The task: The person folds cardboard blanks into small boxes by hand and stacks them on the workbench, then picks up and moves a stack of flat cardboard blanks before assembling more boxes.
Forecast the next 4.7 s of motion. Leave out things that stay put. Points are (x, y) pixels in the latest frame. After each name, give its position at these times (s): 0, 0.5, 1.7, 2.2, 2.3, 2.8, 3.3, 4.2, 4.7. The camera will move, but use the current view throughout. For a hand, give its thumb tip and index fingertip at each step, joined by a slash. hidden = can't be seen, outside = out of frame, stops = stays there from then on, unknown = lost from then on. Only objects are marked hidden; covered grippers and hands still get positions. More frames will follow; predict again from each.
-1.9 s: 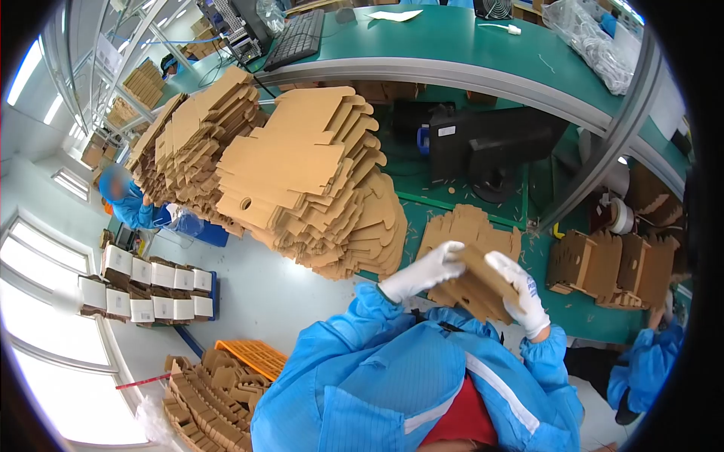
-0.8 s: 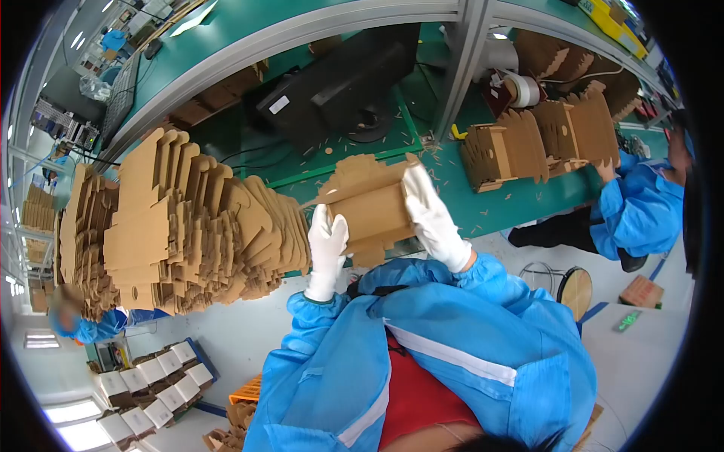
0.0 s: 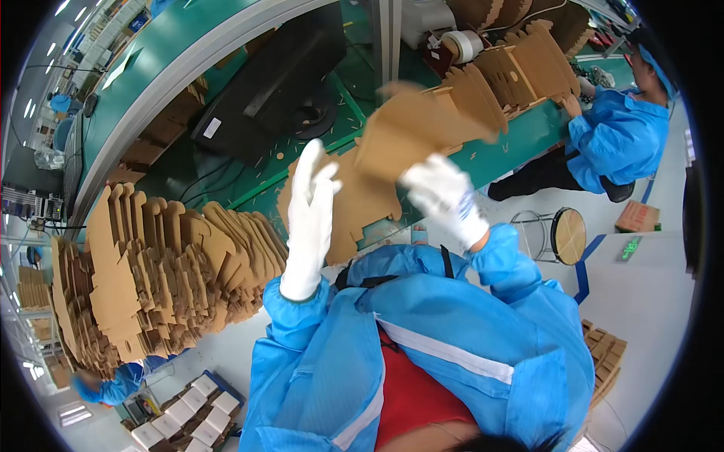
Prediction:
brown cardboard box: (416, 133) (460, 109) stops
brown cardboard box: (345, 203) (345, 203) (320, 197) (339, 222) (350, 214) (339, 210) (357, 199) (374, 199) (368, 181)
left hand: (327, 178)/(316, 147) outside (328, 223)/(313, 208) (303, 204)/(305, 196) (303, 205)/(294, 184) (277, 213)/(293, 205) (324, 214)/(320, 197) (348, 201)/(341, 176) (353, 190)/(345, 173)
right hand: (419, 192)/(411, 180) (453, 141)/(451, 117) (342, 209)/(322, 184) (333, 221)/(314, 179) (338, 189)/(321, 158) (353, 207)/(344, 197) (382, 192)/(376, 151) (406, 195)/(412, 169) (413, 226)/(410, 189)

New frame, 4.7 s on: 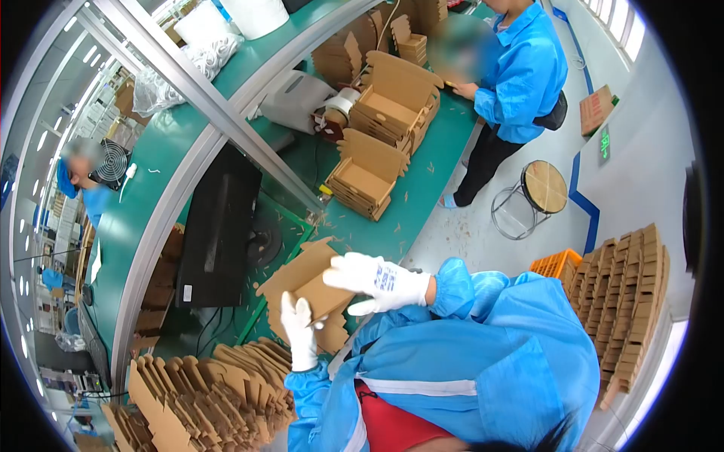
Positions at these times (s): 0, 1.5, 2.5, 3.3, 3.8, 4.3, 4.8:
brown cardboard box: (308, 287) (366, 169) stops
brown cardboard box: hidden (307, 314) (323, 314) (324, 303) (294, 286) (306, 283) (327, 301)
left hand: (302, 297)/(294, 286) (312, 321)/(306, 317) (288, 285)/(289, 280) (328, 272)/(317, 263) (285, 292)/(274, 279) (305, 289)/(289, 279) (304, 304)/(292, 281)
right hand: (354, 304)/(335, 279) (340, 304)/(311, 283) (347, 276)/(333, 269) (369, 288)/(339, 272) (358, 275)/(353, 266) (349, 258)/(343, 228) (344, 287)/(343, 284)

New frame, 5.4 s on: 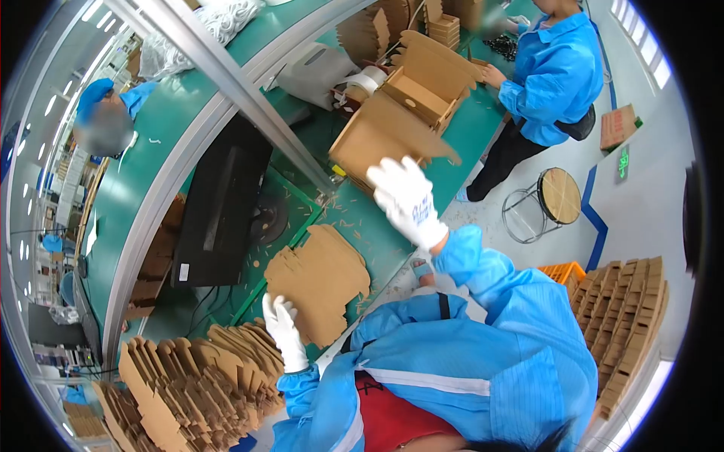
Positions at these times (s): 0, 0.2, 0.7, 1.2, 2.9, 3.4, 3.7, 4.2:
brown cardboard box: (317, 282) (317, 282) (306, 285) (309, 312) (339, 300) (290, 295) (295, 294) (309, 285)
left hand: (278, 306)/(266, 296) (284, 325)/(266, 320) (286, 331)/(270, 325) (316, 329)/(311, 321) (310, 318)/(295, 300) (273, 342)/(260, 329) (268, 344)/(249, 327) (278, 322)/(265, 308)
right hand: (380, 197)/(371, 179) (380, 185)/(375, 165) (351, 276)/(345, 245) (340, 303)/(306, 283) (331, 297)/(310, 279) (301, 310)/(279, 290) (303, 308)/(277, 290) (324, 306)/(302, 282)

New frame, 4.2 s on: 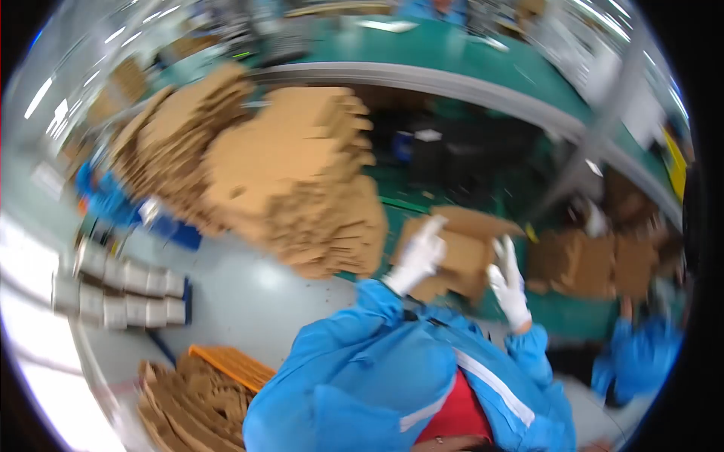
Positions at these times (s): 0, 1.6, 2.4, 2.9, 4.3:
brown cardboard box: (464, 254) (577, 261) stops
brown cardboard box: hidden (456, 269) (462, 284) (469, 280) (482, 263)
left hand: (442, 244)/(441, 226) (448, 291)/(451, 277) (468, 243)/(465, 233) (463, 232)/(464, 243) (474, 258)/(477, 247)
right hand: (486, 277)/(495, 250) (480, 284)/(487, 247) (496, 253)/(480, 245) (487, 282)/(497, 257) (525, 279)/(526, 265)

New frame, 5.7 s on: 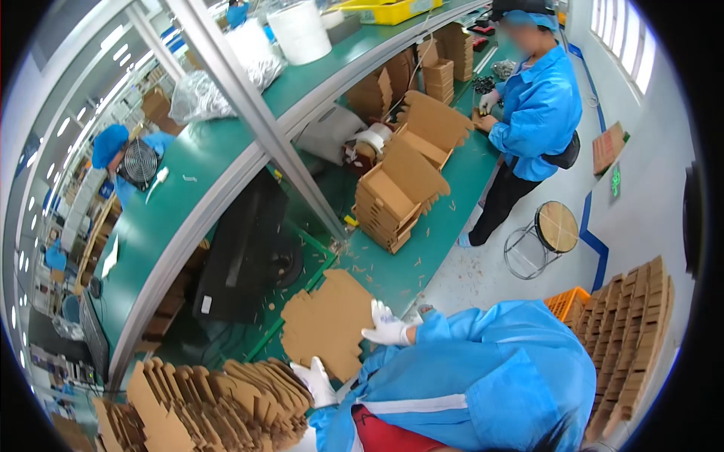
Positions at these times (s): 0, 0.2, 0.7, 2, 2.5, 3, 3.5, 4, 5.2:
brown cardboard box: (330, 322) (323, 322) (342, 320) (346, 328) (336, 338) (323, 325) (326, 333) (304, 341) hidden
left hand: (312, 363)/(290, 362) (307, 361)/(288, 355) (344, 339)/(338, 329) (291, 323)/(308, 313) (339, 342)/(338, 338) (306, 346)/(305, 336) (313, 351)/(294, 340) (294, 351)/(276, 340) outside
right hand: (365, 329)/(373, 300) (368, 305)/(368, 279) (363, 323)/(349, 300) (361, 327)/(345, 303) (371, 336)/(340, 331) (356, 327)/(344, 294) (355, 322)/(330, 315) (330, 344)/(307, 315) (297, 409)/(275, 415)

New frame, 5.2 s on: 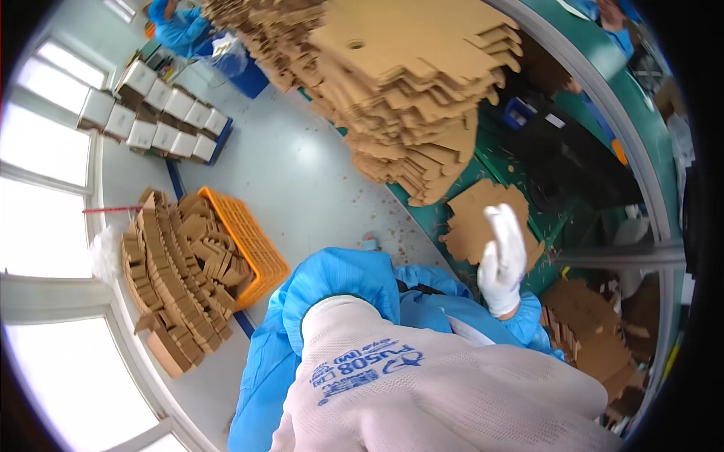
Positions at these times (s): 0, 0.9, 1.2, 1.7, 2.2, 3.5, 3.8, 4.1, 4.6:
stack of flat cardboard blanks: hidden outside outside outside outside (236, 14) (264, 26) (277, 29) (289, 33)
left hand: (295, 337)/(362, 284) (126, 86)/(150, 52) (180, 57)/(198, 50) (181, 48)/(198, 50) (191, 29)/(200, 33) (239, 32)/(246, 30) (230, 41)/(236, 38) (235, 42)/(239, 38) (248, 49)/(251, 48)
right hand: (494, 244)/(493, 216) (272, 121)/(267, 115) (275, 98)/(275, 95) (224, 55)/(229, 54) outside outside (294, 25)/(294, 24) (307, 30)/(307, 29) (271, 66)/(273, 64)

